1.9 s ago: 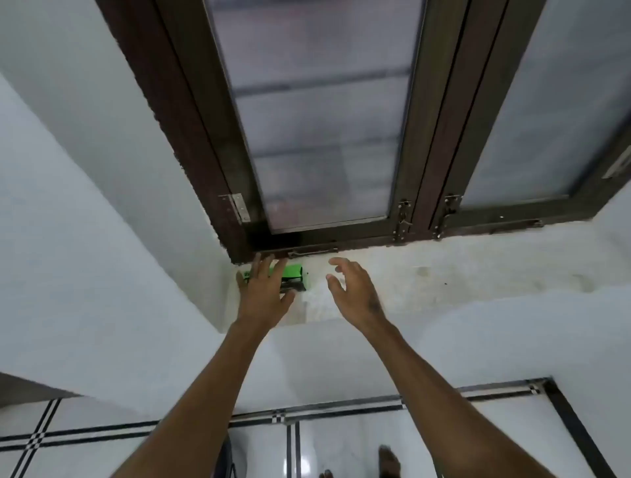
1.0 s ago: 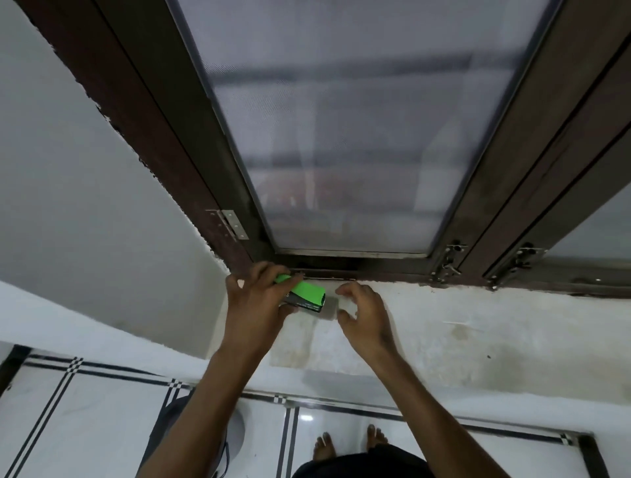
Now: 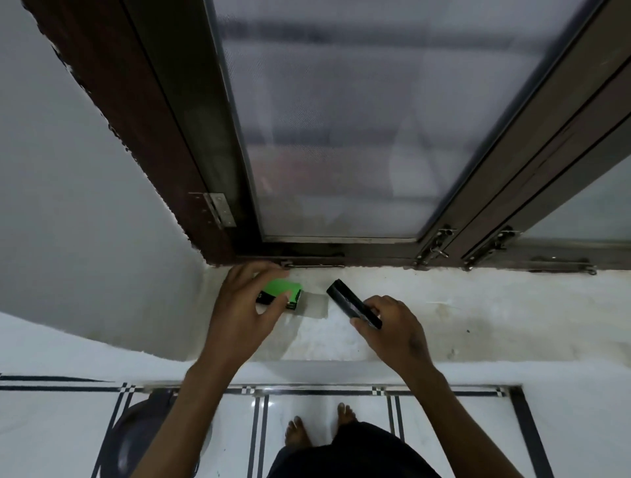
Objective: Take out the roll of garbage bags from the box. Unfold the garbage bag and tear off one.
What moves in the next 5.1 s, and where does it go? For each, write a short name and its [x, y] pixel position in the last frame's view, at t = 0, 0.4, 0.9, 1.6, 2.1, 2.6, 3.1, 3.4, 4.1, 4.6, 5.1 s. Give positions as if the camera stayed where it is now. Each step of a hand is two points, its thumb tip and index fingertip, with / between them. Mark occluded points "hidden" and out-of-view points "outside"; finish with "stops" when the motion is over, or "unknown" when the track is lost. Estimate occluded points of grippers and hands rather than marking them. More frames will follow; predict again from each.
roll of black garbage bags: [354, 304] [389, 307] [445, 311] [480, 317] [456, 310] [449, 299] [453, 309] [444, 311] [444, 304] [425, 294] [415, 293]
black garbage bag: hidden hidden [463, 298] [537, 316] [502, 325] [515, 317] [531, 320] [533, 319] [534, 317] [536, 310] [527, 308]
left hand: [287, 294]/[287, 274] [370, 297]/[392, 306] [467, 297]/[466, 298] [498, 309]/[497, 306] [466, 285]/[471, 302] [459, 298]/[459, 288] [457, 301]/[471, 304] [466, 298]/[464, 303] [462, 299]/[462, 286] [426, 279]/[434, 276] [425, 290]/[408, 271]
right hand: [355, 319]/[361, 311] [407, 302]/[402, 317] [575, 280]/[567, 298] [507, 284]/[490, 273] [539, 294]/[545, 312] [562, 286]/[554, 284] [492, 277]/[499, 303] [504, 293]/[493, 304] [478, 300]/[482, 301] [494, 292]/[493, 273] [437, 306]/[426, 288]

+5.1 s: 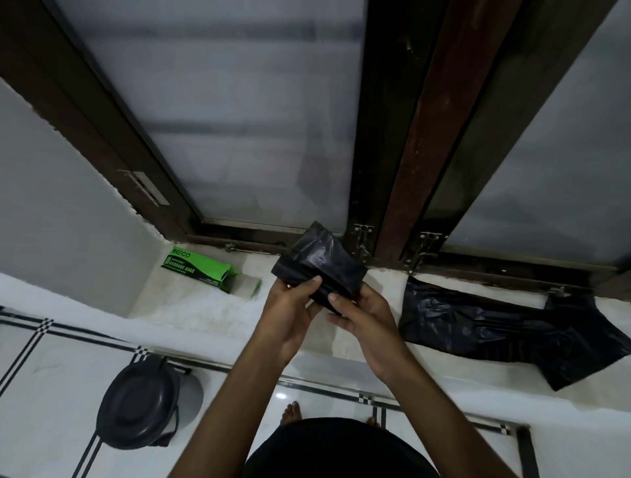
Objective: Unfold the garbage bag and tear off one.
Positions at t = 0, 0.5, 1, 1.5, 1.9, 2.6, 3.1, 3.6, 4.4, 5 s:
green garbage bag box: [199, 269] [199, 269] [200, 269] [234, 282] [223, 278] [223, 287] [209, 289] stops
roll of black garbage bags: [315, 283] [283, 292] [262, 286] [259, 284] [254, 281] hidden hidden hidden hidden hidden
black garbage bag: [513, 332] [513, 332] [513, 332] [513, 332] [513, 332] [513, 332] [513, 332] [473, 325] [471, 338] [433, 431]
left hand: [320, 280]/[318, 262] [238, 275]/[255, 293] [197, 291]/[205, 251] [238, 301]/[239, 268] [228, 298]/[226, 263] [224, 311]/[225, 276] [299, 295]/[302, 285] [497, 344]/[503, 342] [496, 430]/[512, 421] outside
right hand: [332, 297]/[331, 280] [317, 283]/[304, 289] [285, 294]/[281, 284] [255, 291]/[263, 275] [281, 278]/[273, 267] [249, 298]/[251, 274] [395, 290]/[388, 283] [593, 322]/[608, 317] [554, 433]/[566, 400] outside

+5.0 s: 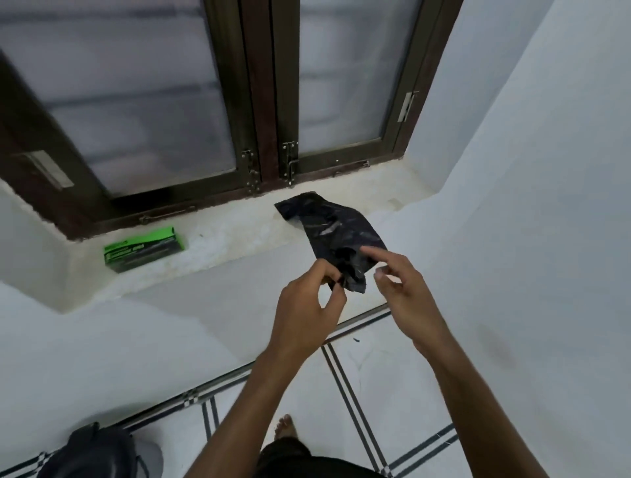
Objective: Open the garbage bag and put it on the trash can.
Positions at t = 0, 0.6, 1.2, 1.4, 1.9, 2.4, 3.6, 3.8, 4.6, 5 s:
black garbage bag: [335, 235] [115, 448] outside outside outside outside outside outside outside outside
left hand: [339, 287]/[341, 283] outside outside outside outside outside outside outside outside outside
right hand: [375, 273]/[364, 249] outside outside outside outside outside outside outside outside outside

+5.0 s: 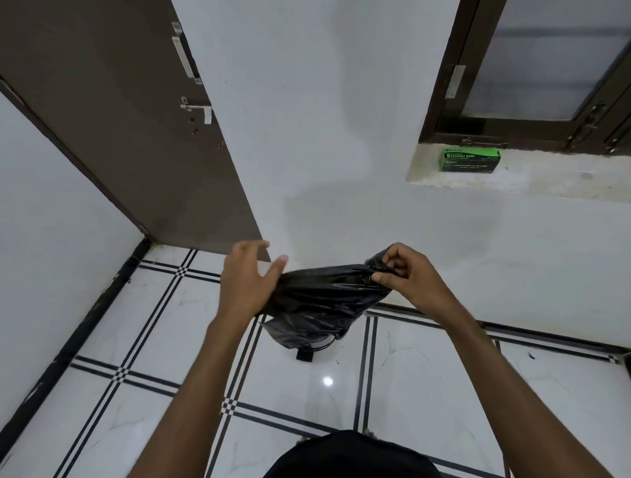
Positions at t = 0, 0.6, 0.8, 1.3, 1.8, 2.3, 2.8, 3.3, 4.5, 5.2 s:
black garbage bag: [320, 301] [332, 299] [336, 299] [338, 295] [333, 289] [321, 289] [318, 282] [315, 279] [328, 315] [274, 279]
left hand: [283, 258]/[271, 249] [265, 255]/[271, 255] [264, 256]/[271, 256] [274, 264]/[274, 266] [230, 285]/[239, 278] [228, 273]/[242, 269] [210, 271]/[220, 271] [220, 254]/[226, 268] [237, 325]/[241, 341] [180, 299]/[200, 282]
right hand: [372, 276]/[384, 269] [413, 276]/[416, 271] [420, 275]/[422, 272] [437, 294]/[415, 286] [434, 283]/[395, 278] [440, 285]/[418, 273] [400, 280]/[395, 263] [415, 276]/[419, 287] [402, 326]/[393, 320] [354, 304]/[348, 283]

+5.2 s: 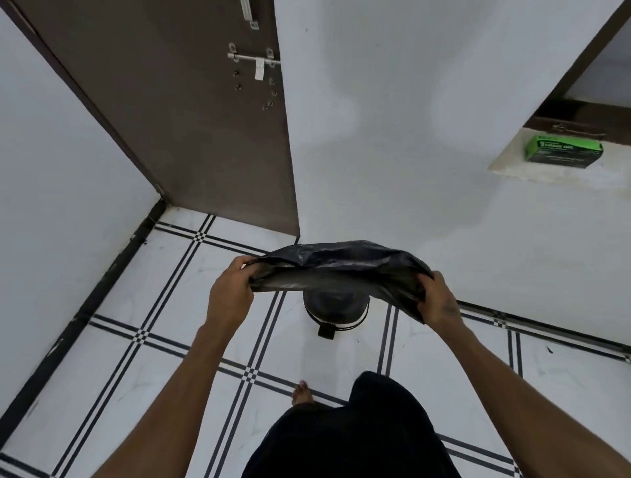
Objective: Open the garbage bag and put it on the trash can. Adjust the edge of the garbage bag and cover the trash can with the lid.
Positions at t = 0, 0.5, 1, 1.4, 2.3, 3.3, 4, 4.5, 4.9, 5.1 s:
black garbage bag: [340, 270] [326, 271] [330, 281] [337, 270] [339, 259] [337, 288] [338, 283] [335, 290] stops
left hand: [242, 285]/[261, 267] [249, 260]/[248, 271] [263, 268]/[266, 243] [285, 268]/[283, 240] [300, 254]/[297, 233] [301, 277]/[307, 275] [302, 286]/[306, 281] [305, 304]/[300, 297] [293, 303]/[300, 304] [302, 305]/[306, 304]
right hand: [424, 303]/[416, 280] [408, 294]/[402, 291] [387, 302]/[390, 277] [384, 282]/[389, 265] [370, 278]/[378, 260] [371, 286]/[369, 282] [371, 294]/[363, 291] [361, 319]/[364, 309] [355, 328]/[354, 325] [360, 325]/[354, 320]

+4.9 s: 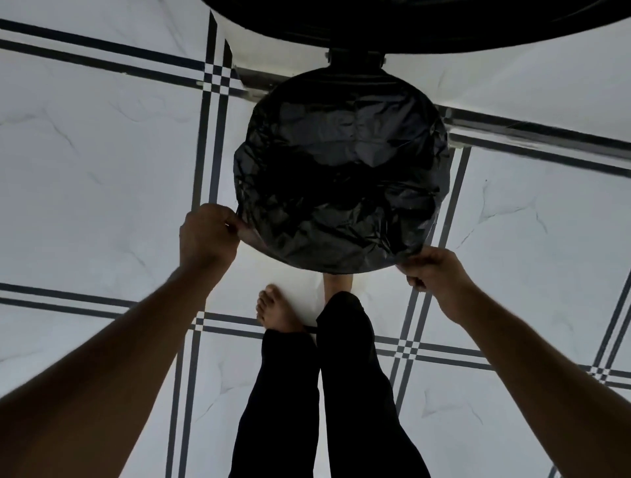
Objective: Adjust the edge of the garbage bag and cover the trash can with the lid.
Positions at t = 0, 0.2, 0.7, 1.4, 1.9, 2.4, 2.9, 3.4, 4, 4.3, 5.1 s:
black garbage bag: [342, 171] [344, 171] [343, 172] [355, 177] [344, 194] [327, 190] [345, 176] [332, 160] [339, 165] [344, 175] [344, 175]
left hand: [225, 227]/[247, 224] [253, 223]/[264, 221] [249, 213]/[265, 209] [259, 215]/[264, 211] [254, 215]/[259, 212] [227, 203]/[233, 203] [266, 139]/[260, 116] [228, 93]/[251, 81] [248, 170]/[259, 157] [267, 237]/[269, 225] [255, 258]/[270, 252]
right hand: [399, 267]/[399, 263] [413, 259]/[398, 249] [434, 224]/[417, 233] [304, 163]/[322, 153] [309, 196]/[319, 187] [344, 176]/[338, 172] [400, 160]/[416, 114] [414, 87]/[422, 64] [451, 147]/[430, 174] [450, 192]/[468, 193] [462, 218]/[450, 208]

